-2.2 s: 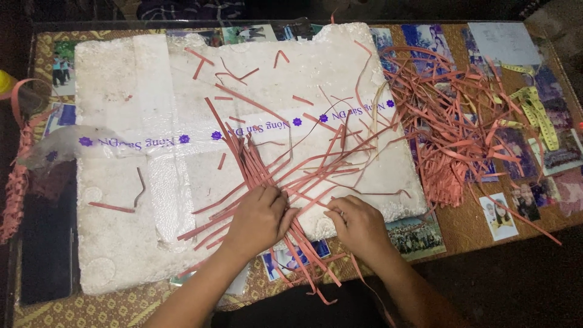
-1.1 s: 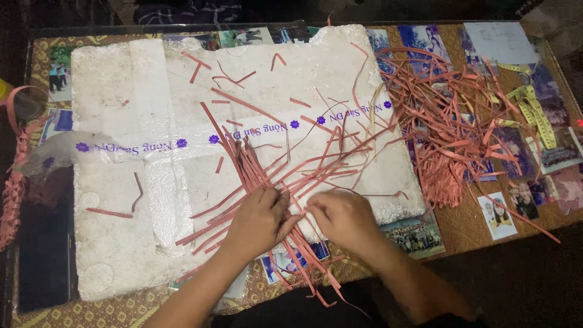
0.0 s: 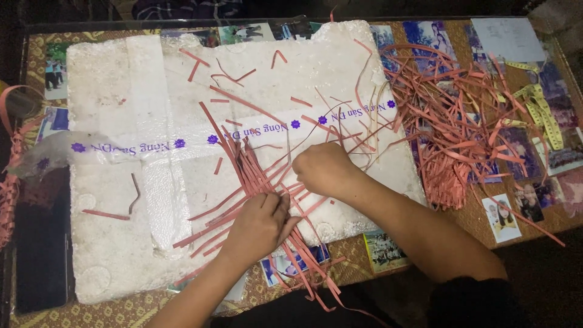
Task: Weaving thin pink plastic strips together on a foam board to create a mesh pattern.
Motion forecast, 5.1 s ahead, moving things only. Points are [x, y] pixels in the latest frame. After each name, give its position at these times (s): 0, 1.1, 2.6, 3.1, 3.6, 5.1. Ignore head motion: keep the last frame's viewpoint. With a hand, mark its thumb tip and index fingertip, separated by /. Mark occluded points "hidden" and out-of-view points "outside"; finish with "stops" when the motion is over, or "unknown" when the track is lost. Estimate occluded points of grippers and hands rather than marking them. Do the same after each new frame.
right hand: [304, 175]/[308, 176] [301, 178]/[302, 177] [285, 181]/[286, 182] [294, 185]/[294, 186] [310, 225]/[312, 220] [315, 231]/[325, 240]

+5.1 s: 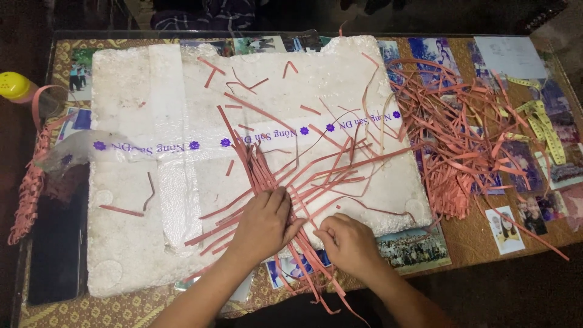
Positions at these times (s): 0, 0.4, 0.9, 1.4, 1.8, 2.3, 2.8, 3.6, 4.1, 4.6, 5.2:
left hand: [307, 220]/[289, 196] [303, 217]/[290, 198] [302, 216]/[290, 197] [301, 218]/[290, 201] [301, 218]/[290, 201] [300, 218]/[291, 199] [299, 218]/[290, 199] [294, 209]/[281, 212] [293, 209]/[282, 212] [297, 204]/[282, 210] [297, 204]/[283, 206]
right hand: [318, 232]/[328, 240] [317, 223]/[324, 231] [303, 194]/[304, 198] [294, 189]/[301, 188] [293, 190]/[299, 190] [291, 189]/[295, 187] [286, 173]/[291, 173] [297, 170]/[295, 162] [297, 178]/[296, 172] [300, 186]/[294, 179] [297, 184]/[292, 175]

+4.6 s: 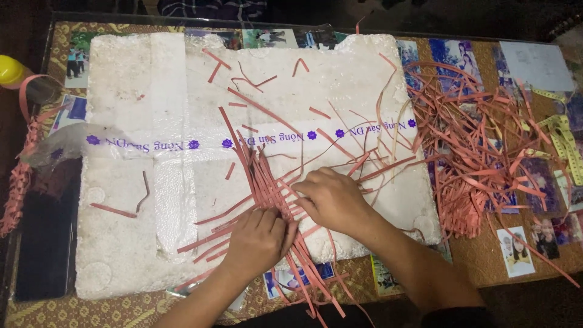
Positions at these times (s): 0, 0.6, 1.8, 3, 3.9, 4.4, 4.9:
left hand: [296, 220]/[280, 225] [296, 220]/[281, 220] [301, 234]/[297, 208] [302, 235]/[296, 208] [301, 234]/[293, 207] [299, 228]/[287, 210] [291, 223]/[285, 212]
right hand: [301, 198]/[295, 191] [298, 197]/[293, 187] [264, 160]/[260, 150] [295, 170]/[289, 170] [294, 181]/[285, 181] [289, 202]/[289, 200] [310, 215]/[307, 205]

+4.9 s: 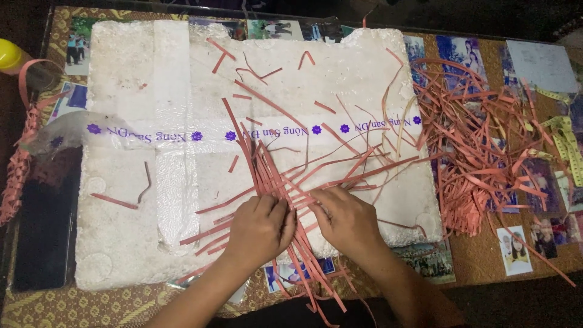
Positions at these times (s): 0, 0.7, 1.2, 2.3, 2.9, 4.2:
right hand: [312, 207]/[309, 197] [313, 209]/[312, 198] [314, 210]/[312, 199] [313, 214]/[309, 200] [291, 184]/[291, 190] [327, 157]/[330, 159]

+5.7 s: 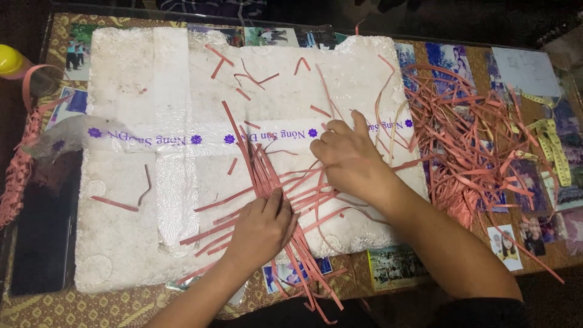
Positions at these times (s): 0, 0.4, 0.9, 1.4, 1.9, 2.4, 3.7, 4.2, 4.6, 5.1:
long loose pink plastic strip: [332, 111] [333, 122] [330, 204] [297, 125] [280, 127] [275, 115] [269, 108] stops
left hand: [296, 215]/[287, 202] [297, 215]/[288, 202] [296, 216]/[287, 203] [297, 215]/[288, 202] [297, 217]/[288, 203] [295, 216]/[288, 202] [296, 216]/[288, 202] [297, 212]/[286, 195] [296, 214]/[281, 189] [297, 215]/[285, 190]
right hand: [327, 158]/[322, 157] [307, 172]/[318, 154] [308, 171]/[299, 172] [304, 188]/[297, 195] [278, 170]/[284, 177] [264, 172]/[271, 166] [285, 174]/[286, 176] [285, 170]/[285, 172] [285, 172]/[281, 169] [299, 152]/[299, 160]

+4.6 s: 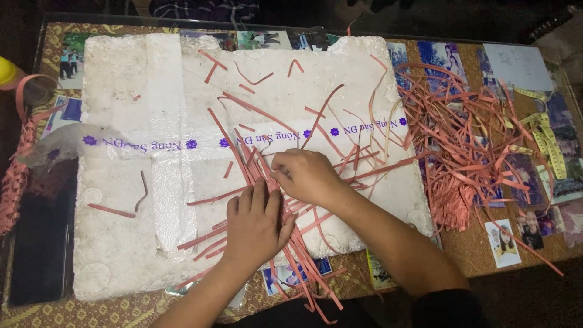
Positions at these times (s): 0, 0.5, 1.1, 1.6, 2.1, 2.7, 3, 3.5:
right hand: [280, 173]/[276, 171] [293, 154]/[294, 161] [269, 133]/[272, 137] [268, 127]/[262, 136] [287, 137]/[278, 142] [252, 129]/[251, 135] [272, 125]/[266, 129] [292, 141]/[281, 145]

